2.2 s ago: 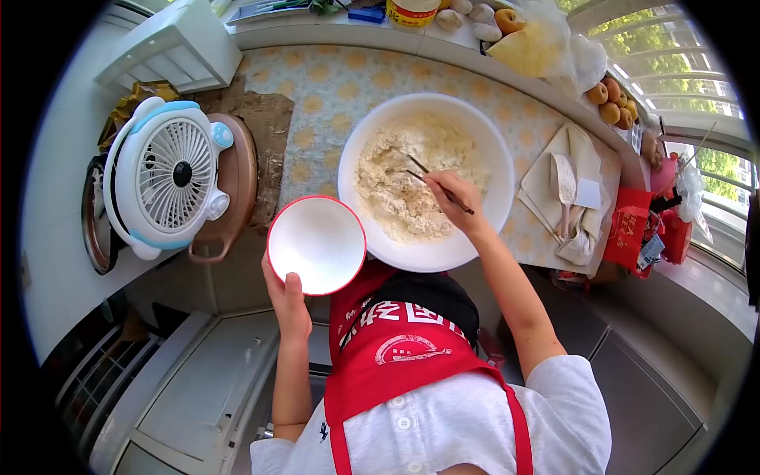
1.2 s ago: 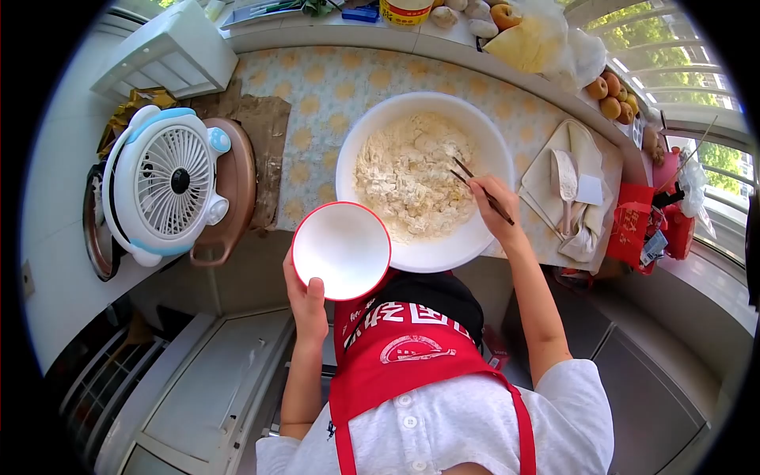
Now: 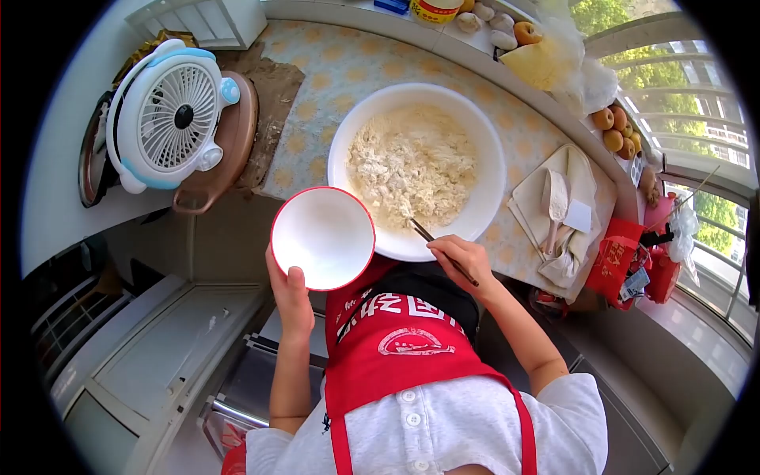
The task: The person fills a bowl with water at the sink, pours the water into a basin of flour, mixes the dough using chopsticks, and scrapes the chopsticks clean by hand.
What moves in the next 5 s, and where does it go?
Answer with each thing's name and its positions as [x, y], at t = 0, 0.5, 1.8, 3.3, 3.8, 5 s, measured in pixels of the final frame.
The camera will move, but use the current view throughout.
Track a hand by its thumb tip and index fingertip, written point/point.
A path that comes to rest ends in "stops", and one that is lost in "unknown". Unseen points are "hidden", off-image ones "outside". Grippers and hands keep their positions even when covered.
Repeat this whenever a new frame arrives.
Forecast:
small white bowl with red rim: [323, 237] [297, 280] [164, 294] [96, 307] [73, 296] [47, 174]
pair of dark chopsticks: [444, 252] [483, 228] [445, 171] hidden hidden hidden
left hand: [293, 268]/[284, 235] [271, 316]/[267, 281] [151, 326]/[164, 301] [95, 320]/[103, 313] [73, 308]/[77, 302] [43, 179]/[48, 175]
right hand: [442, 247]/[439, 243] [478, 221]/[476, 219] [440, 165]/[439, 162] [162, 144]/[166, 132] [127, 227]/[131, 223] [59, 149]/[58, 139]

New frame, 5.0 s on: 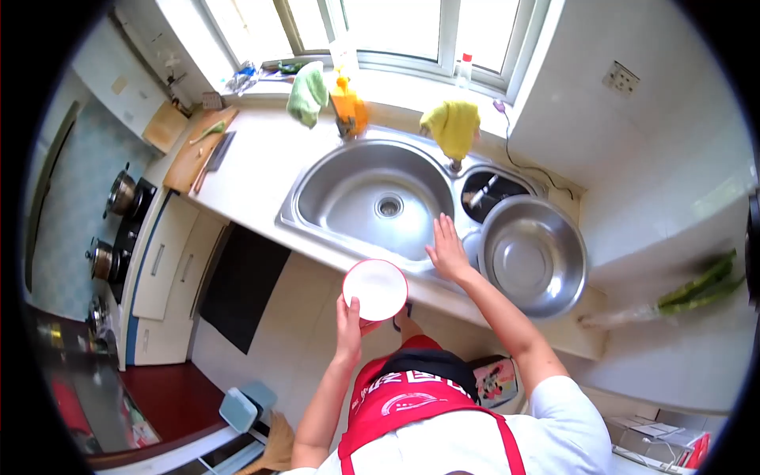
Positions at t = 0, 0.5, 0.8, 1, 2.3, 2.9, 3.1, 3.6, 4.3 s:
small white bowl with red rim: [375, 290] [405, 175] [411, 173] [411, 175] [403, 206] [405, 202] [406, 196] [404, 195] [489, 414]
left hand: [352, 297]/[353, 291] [388, 172]/[387, 180] [395, 167]/[395, 177] [394, 170]/[396, 180] [394, 204]/[390, 210] [395, 201]/[391, 206] [395, 195]/[393, 199] [389, 189]/[391, 190] [488, 406]/[493, 395]
right hand: [429, 247]/[438, 220] [420, 154]/[433, 134] [462, 134]/[459, 124] [445, 127]/[448, 122] [459, 151]/[457, 138] [455, 146]/[458, 135] [437, 144]/[445, 134] [440, 232]/[441, 217] outside

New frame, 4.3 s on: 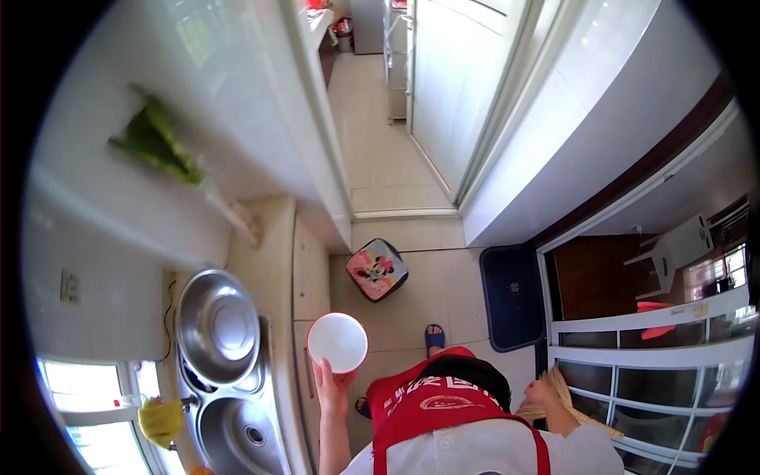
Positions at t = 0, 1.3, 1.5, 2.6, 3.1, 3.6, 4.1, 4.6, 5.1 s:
small white bowl with red rim: [337, 343] [337, 35] [325, 28] [289, 20] [285, 24] [280, 28] [284, 26] [288, 21] [288, 21]
pair of dark chopsticks: hidden [312, 5] [312, 5] [298, 7] [288, 2] outside [279, 8] stops
left hand: [321, 359]/[319, 346] [329, 33]/[329, 41] [318, 26]/[318, 33] [286, 18]/[286, 24] [284, 21]/[283, 28] [279, 25]/[279, 32] [283, 23]/[283, 29] [288, 17]/[288, 24] [289, 17]/[288, 24]
right hand: [525, 388]/[527, 386] [385, 52]/[385, 52] [363, 42]/[363, 43] [307, 17]/[306, 18] [292, 11]/[296, 12] [295, 9]/[298, 10] [282, 19]/[282, 19] stops

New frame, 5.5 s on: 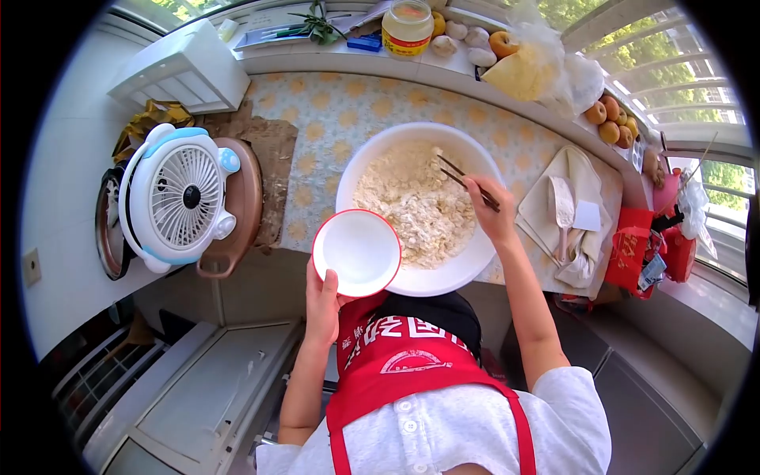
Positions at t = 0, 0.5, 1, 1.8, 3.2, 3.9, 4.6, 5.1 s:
small white bowl with red rim: [356, 253] [350, 258] [352, 256] [348, 260] [347, 232] [321, 243] [317, 266] [321, 276]
pair of dark chopsticks: [468, 184] [428, 125] [414, 123] [475, 139] [464, 217] [392, 248] [352, 282] [388, 231]
left hand: [328, 267]/[328, 249] [322, 273]/[320, 255] [323, 271]/[320, 250] [317, 274]/[317, 255] [326, 243]/[312, 228] [298, 256]/[294, 240] [289, 284]/[287, 262] [294, 295]/[291, 273]
right hand: [464, 186]/[463, 183] [430, 120]/[430, 122] [420, 120]/[423, 124] [490, 127]/[489, 134] [455, 221]/[456, 218] [401, 265]/[401, 260] [397, 270]/[399, 266] [421, 210]/[422, 209]

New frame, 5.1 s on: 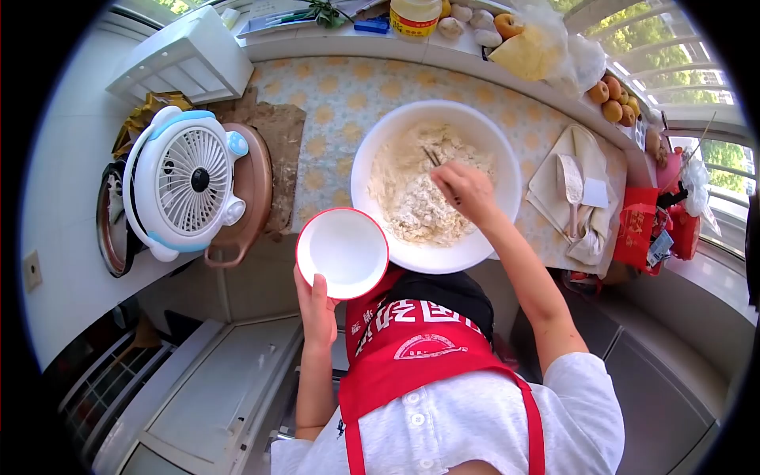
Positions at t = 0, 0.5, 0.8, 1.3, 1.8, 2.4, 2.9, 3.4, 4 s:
small white bowl with red rim: [342, 253] [340, 255] [343, 253] [345, 259] [352, 269] [353, 265] [364, 268] [387, 264] [426, 238]
pair of dark chopsticks: [442, 175] [453, 161] [435, 223] [432, 209] [515, 221] [502, 234] [466, 279] [516, 256] [510, 206]
left hand: [315, 273]/[310, 252] [313, 274]/[307, 253] [317, 273]/[310, 250] [320, 281]/[312, 258] [327, 292]/[319, 269] [329, 288]/[321, 264] [344, 290]/[332, 267] [367, 284]/[356, 263] [405, 250]/[392, 234]
right hand: [441, 183]/[442, 182] [450, 171]/[453, 171] [436, 233]/[435, 230] [435, 221]/[434, 217] [511, 220]/[509, 217] [499, 236]/[496, 233] [469, 286]/[469, 283] [515, 257]/[514, 254] [509, 213]/[509, 209]

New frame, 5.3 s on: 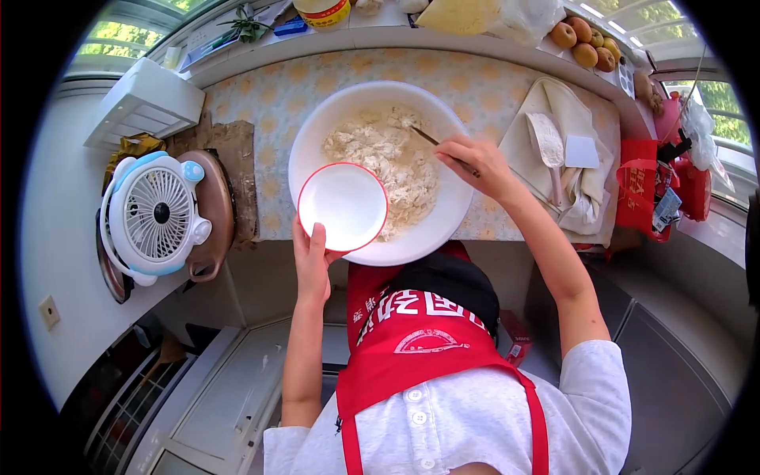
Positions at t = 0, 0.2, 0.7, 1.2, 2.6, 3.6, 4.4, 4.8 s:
small white bowl with red rim: [342, 207] [335, 220] [321, 229] [320, 238] [326, 237] [332, 236] [311, 250] [306, 259]
pair of dark chopsticks: [445, 151] [440, 219] [454, 184] [439, 152] [478, 162] [466, 135] [446, 197] [386, 76]
left hand: [317, 221]/[312, 205] [309, 235]/[304, 218] [292, 249]/[292, 231] [293, 259]/[293, 241] [298, 259]/[296, 239] [304, 256]/[302, 236] [286, 272]/[284, 252] [282, 283]/[277, 265]
right hand: [445, 163]/[445, 159] [442, 220]/[440, 216] [456, 188]/[455, 185] [437, 157]/[437, 153] [476, 165]/[474, 161] [468, 141]/[470, 140] [444, 181]/[450, 192] [372, 51]/[379, 72]

